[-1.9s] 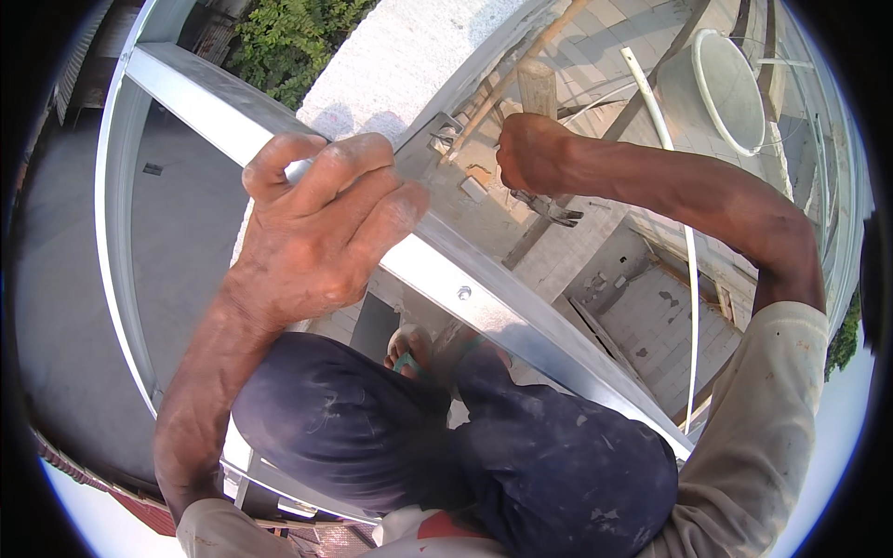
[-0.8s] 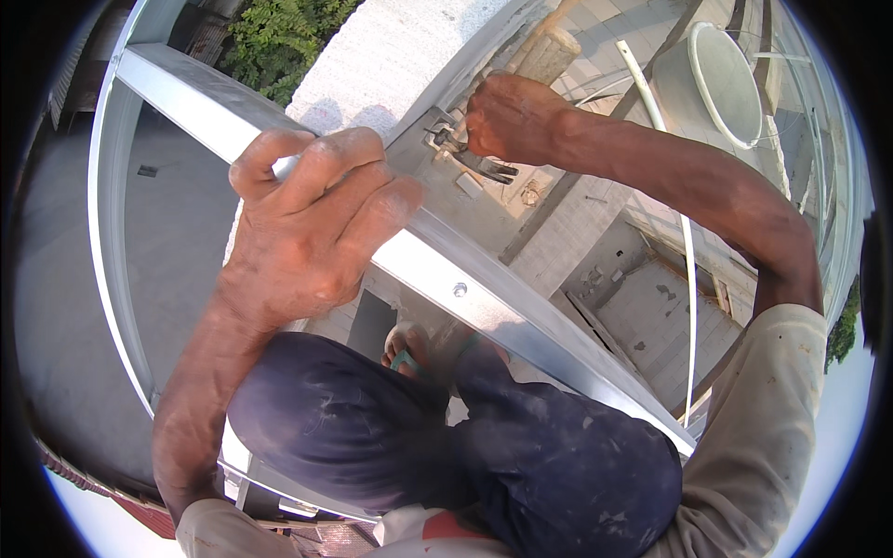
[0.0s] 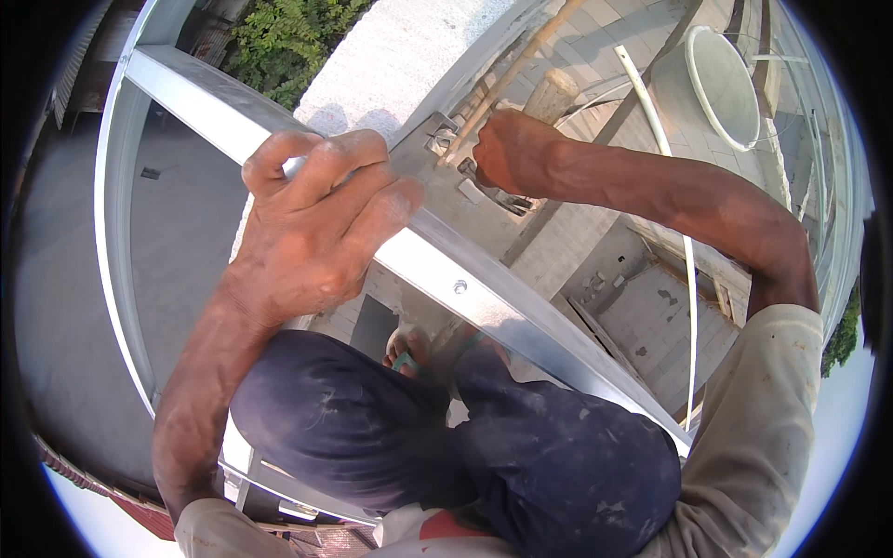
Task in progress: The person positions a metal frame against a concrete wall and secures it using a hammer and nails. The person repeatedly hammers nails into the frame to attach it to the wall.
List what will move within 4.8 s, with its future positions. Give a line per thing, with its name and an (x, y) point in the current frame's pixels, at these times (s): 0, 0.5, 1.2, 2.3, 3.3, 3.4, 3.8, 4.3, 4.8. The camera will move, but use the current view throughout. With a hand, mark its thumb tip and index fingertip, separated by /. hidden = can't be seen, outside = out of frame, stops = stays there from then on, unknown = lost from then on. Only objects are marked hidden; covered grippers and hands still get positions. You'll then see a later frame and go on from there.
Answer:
claw hammer with wooden handle: (519, 146) (495, 117) (498, 136) (606, 184) (549, 226) (547, 221) (530, 216) (553, 211) (569, 195)
small metal nail: hidden hidden hidden hidden (504, 248) (498, 249) (486, 249) (517, 236) hidden
left hand: (378, 219)/(402, 193) (374, 218)/(395, 194) (371, 219)/(397, 195) (346, 231)/(404, 175) (445, 423)/(442, 391) (452, 379)/(460, 350) (499, 265)/(491, 255) (512, 236)/(505, 238) (461, 166)/(461, 165)
right hand: (518, 162)/(514, 165) (506, 147)/(507, 148) (504, 151)/(502, 155) (595, 204)/(607, 191) (516, 256)/(530, 236) (509, 255)/(527, 236) (501, 248)/(516, 228) (528, 233)/(537, 214) (547, 197)/(559, 203)

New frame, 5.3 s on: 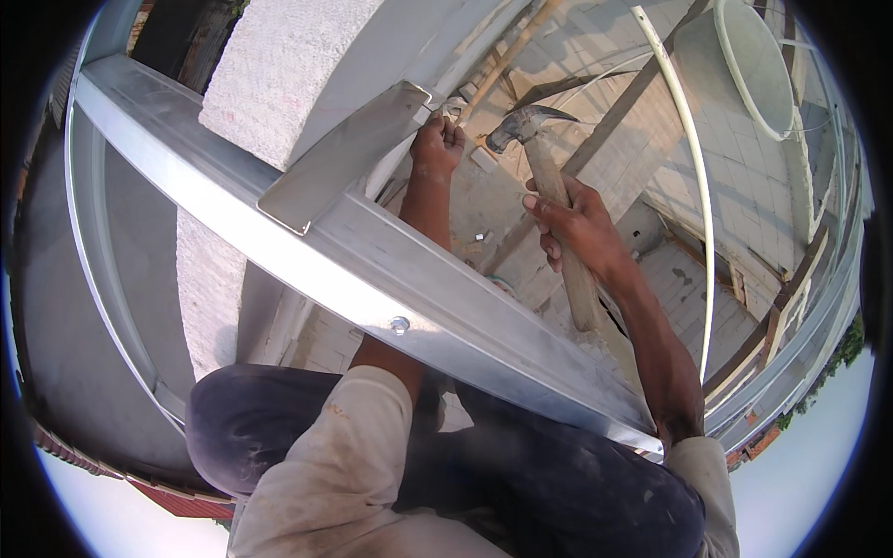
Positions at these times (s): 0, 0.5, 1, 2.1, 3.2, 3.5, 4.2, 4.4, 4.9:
claw hammer with wooden handle: (554, 202) (539, 198) (535, 198) (534, 201) (533, 203) (508, 173) (463, 151) (486, 155) (479, 153)
right hand: (529, 200)/(537, 204) (514, 188)/(522, 196) (507, 187)/(517, 194) (507, 188)/(519, 199) (507, 186)/(516, 198) (496, 151)/(487, 165) (470, 136)/(458, 141) (496, 139)/(483, 141) (484, 134)/(467, 136)

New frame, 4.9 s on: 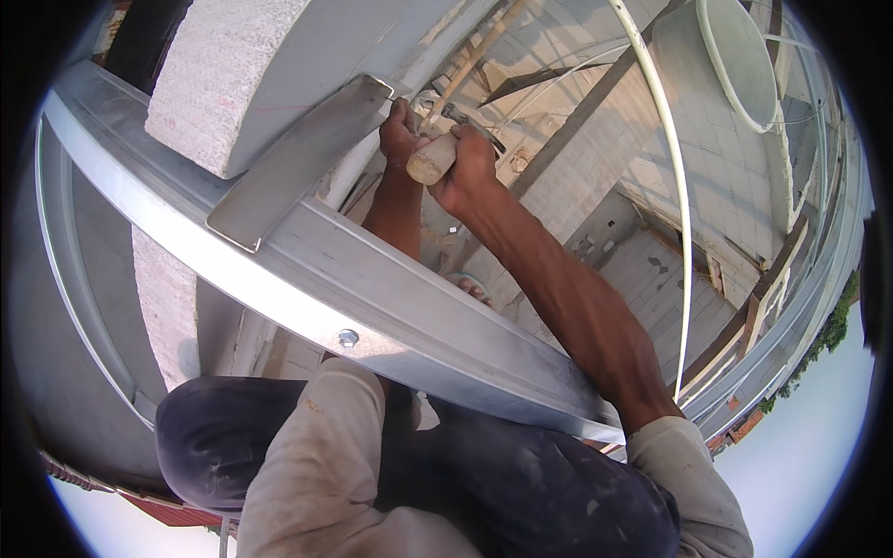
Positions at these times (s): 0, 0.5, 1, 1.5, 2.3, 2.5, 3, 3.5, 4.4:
claw hammer with wooden handle: (446, 145) (442, 144) (474, 151) (437, 146) (468, 170) (464, 182) (443, 193) (428, 173) (407, 150)
left hand: (396, 98)/(402, 97) (392, 97)/(401, 94) (396, 100)/(401, 97) (396, 105)/(395, 95) (390, 169)/(387, 159) (375, 234)/(388, 214) (292, 311)/(303, 237) (286, 253)/(304, 204) (288, 248)/(304, 201)
right hand: (452, 125)/(435, 128) (445, 123)/(423, 125) (471, 133)/(459, 140) (440, 127)/(426, 131) (459, 149)/(458, 158) (455, 159)/(457, 168) (439, 170)/(434, 179) (430, 151)/(423, 160) (420, 135)/(415, 142)

